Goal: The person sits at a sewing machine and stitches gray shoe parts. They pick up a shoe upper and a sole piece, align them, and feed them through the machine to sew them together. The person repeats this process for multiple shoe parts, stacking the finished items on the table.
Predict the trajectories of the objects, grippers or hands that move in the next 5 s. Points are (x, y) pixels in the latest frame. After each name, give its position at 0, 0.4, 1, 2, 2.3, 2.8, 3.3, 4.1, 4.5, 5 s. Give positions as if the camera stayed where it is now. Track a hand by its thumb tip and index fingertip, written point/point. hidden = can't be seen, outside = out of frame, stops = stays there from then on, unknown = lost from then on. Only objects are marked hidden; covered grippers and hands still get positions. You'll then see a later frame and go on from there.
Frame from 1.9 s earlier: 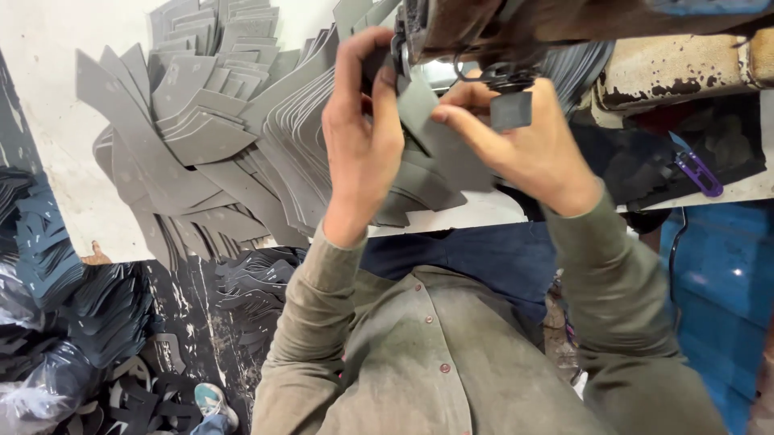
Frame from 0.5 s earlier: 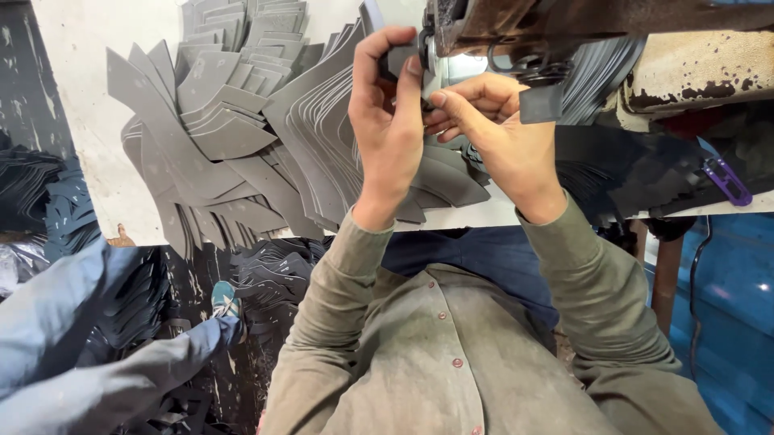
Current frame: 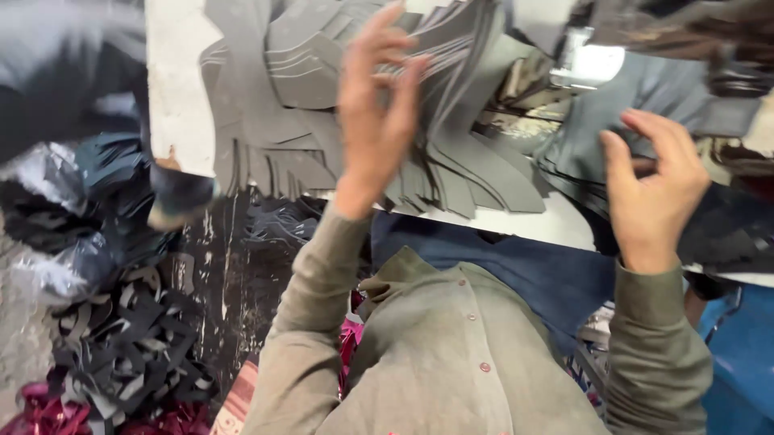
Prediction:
bundle of gray shoe pieces: (252, 91) (268, 93) (282, 120) (361, 111) stops
gray L-shaped shoe piece: hidden hidden hidden (410, 81) (390, 118) (476, 214) (459, 179) (448, 172) (458, 175) (490, 155)
black shoe lining piece: hidden hidden (638, 179) (632, 141) (590, 162) (454, 213) (432, 238) (414, 195) (427, 197) (447, 173)
left hand: (416, 64)/(385, 18) (300, 104)/(246, 73) (299, 73)/(280, 48) (406, 83)/(398, 68) (367, 119)/(376, 112) (468, 138)/(501, 127) (494, 98)/(511, 56) (496, 71)/(500, 23) (508, 89)/(513, 26) (506, 85)/(507, 33)
right hand: (610, 133)/(624, 116) (478, 195)/(498, 142) (432, 181)/(459, 145) (646, 153)/(669, 155) (618, 173)/(616, 161) (500, 231)/(494, 222) (447, 212)/(443, 209) (461, 189)/(460, 181) (479, 185)/(474, 178) (513, 152)/(506, 143)

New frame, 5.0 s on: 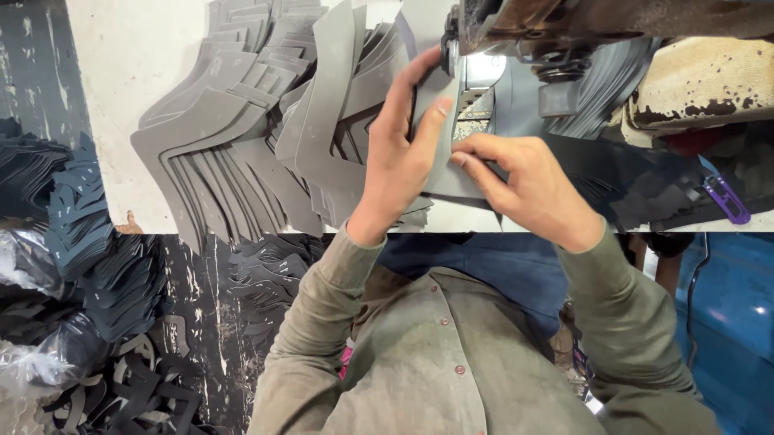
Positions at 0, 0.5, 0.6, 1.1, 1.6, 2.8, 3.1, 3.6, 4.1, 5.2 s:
gray L-shaped shoe piece: (443, 169) (448, 144) (447, 139) (445, 114) (440, 104) (436, 119) (434, 112) (420, 68) (446, 50) (446, 50)
black shoe lining piece: (405, 192) (421, 165) (420, 159) (415, 134) hidden (414, 84) (413, 75) hidden hidden hidden
bundle of gray shoe pieces: (161, 138) (161, 138) (161, 138) (161, 138) (161, 138) (161, 138) (161, 138) (161, 138) (161, 138) (194, 165)
left hand: (444, 106)/(436, 61) (453, 163)/(440, 122) (452, 157)/(438, 118) (443, 127)/(426, 86) (424, 98)/(405, 56) (426, 140)/(426, 91) (430, 137)/(428, 94) (428, 89)/(421, 56) (321, 99)/(295, 52) (203, 161)/(160, 134)
right hand: (462, 164)/(456, 157) (486, 146)/(484, 136) (493, 142)/(493, 132) (502, 111)/(506, 110) (465, 143)/(468, 137) (462, 126)/(453, 125) (458, 121)/(450, 120) (453, 110)/(443, 111) (511, 171)/(501, 178) (478, 196)/(482, 205)

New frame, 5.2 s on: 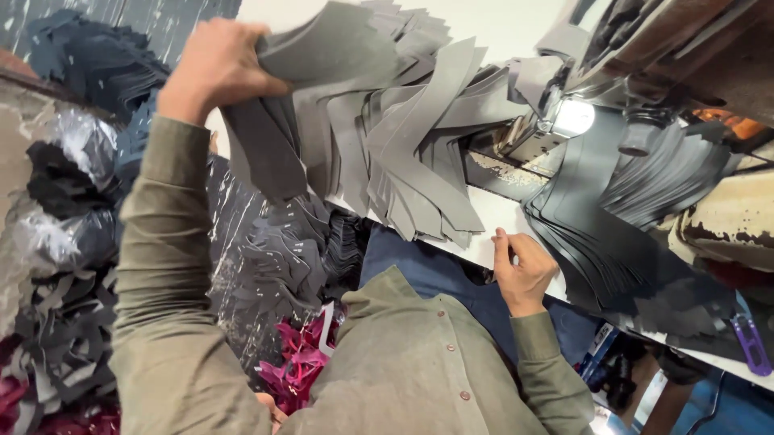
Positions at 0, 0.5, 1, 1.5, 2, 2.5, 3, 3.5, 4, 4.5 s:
bundle of gray shoe pieces: (278, 85) (376, 125) (457, 151) (392, 137) stops
gray L-shaped shoe piece: hidden hidden hidden (407, 136) (385, 113) (396, 125) (485, 244) (460, 244) (451, 227) (445, 224)
black shoe lining piece: (587, 205) (587, 205) (599, 226) (632, 202) (544, 211) (554, 224) (463, 256) (427, 269) (425, 253) (423, 236)
left hand: (283, 88)/(261, 50) (374, 95)/(338, 54) (440, 152)/(455, 99) (421, 143)/(399, 110) (406, 133)/(386, 113) (391, 139)/(398, 128) (490, 215)/(507, 216) (497, 193)/(522, 162) (504, 174)/(522, 152) (506, 168)/(516, 140)
right hand: (497, 231)/(497, 242) (487, 224)/(486, 233) (578, 221)/(610, 216) (635, 213)/(655, 216) (576, 209)/(575, 210) (571, 236)/(570, 229) (494, 267)/(492, 265) (451, 281)/(444, 278) (432, 253)/(430, 253) (449, 242)/(447, 237)

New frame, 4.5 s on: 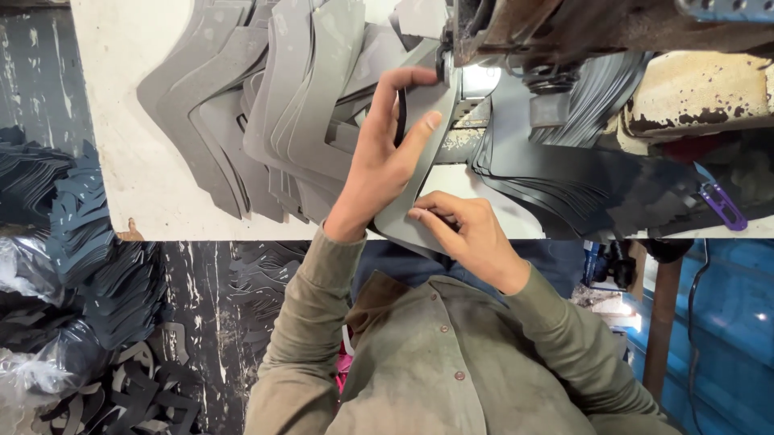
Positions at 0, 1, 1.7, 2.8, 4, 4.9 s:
gray L-shaped shoe piece: (405, 199) (441, 167) (456, 129) (448, 121) (448, 64) (444, 49)
black shoe lining piece: (377, 227) (415, 113) (427, 150) (428, 71) hidden hidden
gray L-shaped shoe piece: hidden hidden hidden (354, 148) (354, 148) (317, 134)
black shoe lining piece: hidden hidden hidden hidden (526, 162) (498, 180)
left hand: (435, 115)/(431, 81) (438, 139)/(426, 97) (453, 142)/(442, 104) (443, 127)/(443, 83) (461, 71)/(462, 51) (317, 135)/(304, 132)
right hand: (419, 214)/(416, 210) (463, 164)/(461, 159) (506, 128)/(507, 123) (470, 141)/(459, 146) (532, 154)/(546, 120) (514, 184)/(517, 182)

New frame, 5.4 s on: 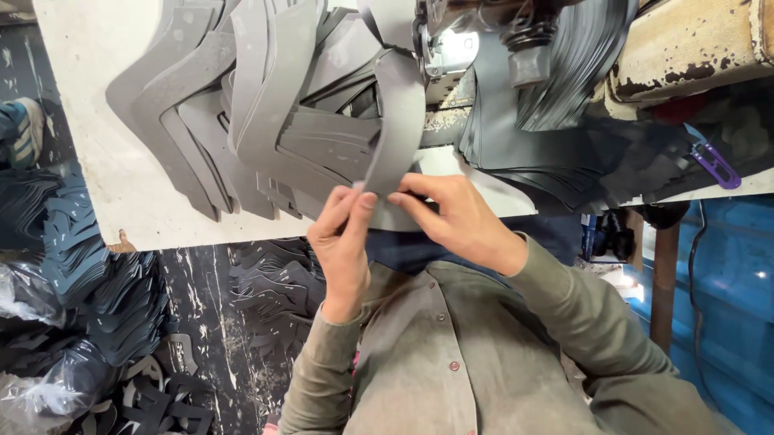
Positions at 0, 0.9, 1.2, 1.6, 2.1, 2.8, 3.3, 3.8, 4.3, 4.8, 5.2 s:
gray L-shaped shoe piece: (387, 169) (368, 192) (362, 187) (379, 183) (390, 128) (385, 106) (388, 105) (384, 61) (392, 47) (407, 26) (409, 31)
black shoe lining piece: (370, 169) (358, 220) (355, 235) (366, 210) (372, 152) (366, 101) (361, 64) hidden hidden hidden hidden
gray L-shaped shoe piece: hidden hidden hidden hidden hidden hidden hidden hidden (273, 163) (273, 163) (273, 141)
black shoe lining piece: hidden hidden hidden hidden hidden hidden hidden hidden hidden (503, 160) (524, 131)
left hand: (363, 197)/(365, 183) (383, 104)/(386, 69) (379, 74)/(374, 51) (389, 81)/(373, 47) (404, 144)/(379, 106) (365, 70)/(361, 40) (385, 121)/(380, 76) (402, 65)/(397, 47) (408, 63)/(402, 52) (372, 116)/(339, 74) (284, 137)/(263, 125)
right hand: (396, 204)/(396, 200) (376, 219)/(376, 216) (377, 211)/(378, 209) (406, 179)/(404, 176) (429, 120)/(430, 109) (406, 133)/(402, 131) (418, 121)/(409, 124) (435, 107)/(425, 108) (522, 60)/(527, 69) (528, 81)/(545, 82) (521, 153)/(542, 140)

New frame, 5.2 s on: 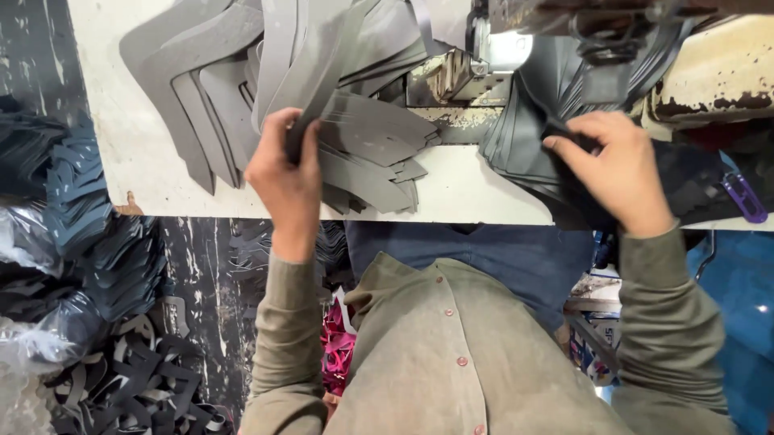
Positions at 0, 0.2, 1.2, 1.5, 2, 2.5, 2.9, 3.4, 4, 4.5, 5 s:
gray L-shaped shoe piece: (300, 127) (260, 147) (431, 226) (406, 207) (389, 197) (424, 160) (431, 122) (425, 113) (413, 108) (408, 56) (423, 30)
black shoe lining piece: (550, 127) (569, 113) (413, 238) (392, 261) (364, 226) (418, 197) (405, 144) (398, 110) (390, 68) hidden hidden
black shoe lining piece: hidden hidden hidden hidden hidden hidden hidden hidden hidden (503, 156) (539, 143)
left hand: (310, 125)/(289, 111) (263, 133)/(255, 118) (426, 142)/(445, 114) (428, 123)/(425, 87) (410, 91)/(393, 55) (418, 128)/(402, 84) (442, 137)/(419, 95) (403, 72)/(401, 38) (409, 117)/(404, 72) (420, 58)/(421, 42) (311, 128)/(279, 102)
right hand: (547, 149)/(568, 137) (561, 135)/(581, 128) (449, 253)/(452, 249) (408, 235)/(406, 232) (408, 208)/(407, 205) (442, 155)/(442, 152) (479, 117)/(488, 107) (442, 129)/(442, 127) (441, 126)/(432, 130) (478, 112)/(469, 109) (552, 133)/(560, 136)

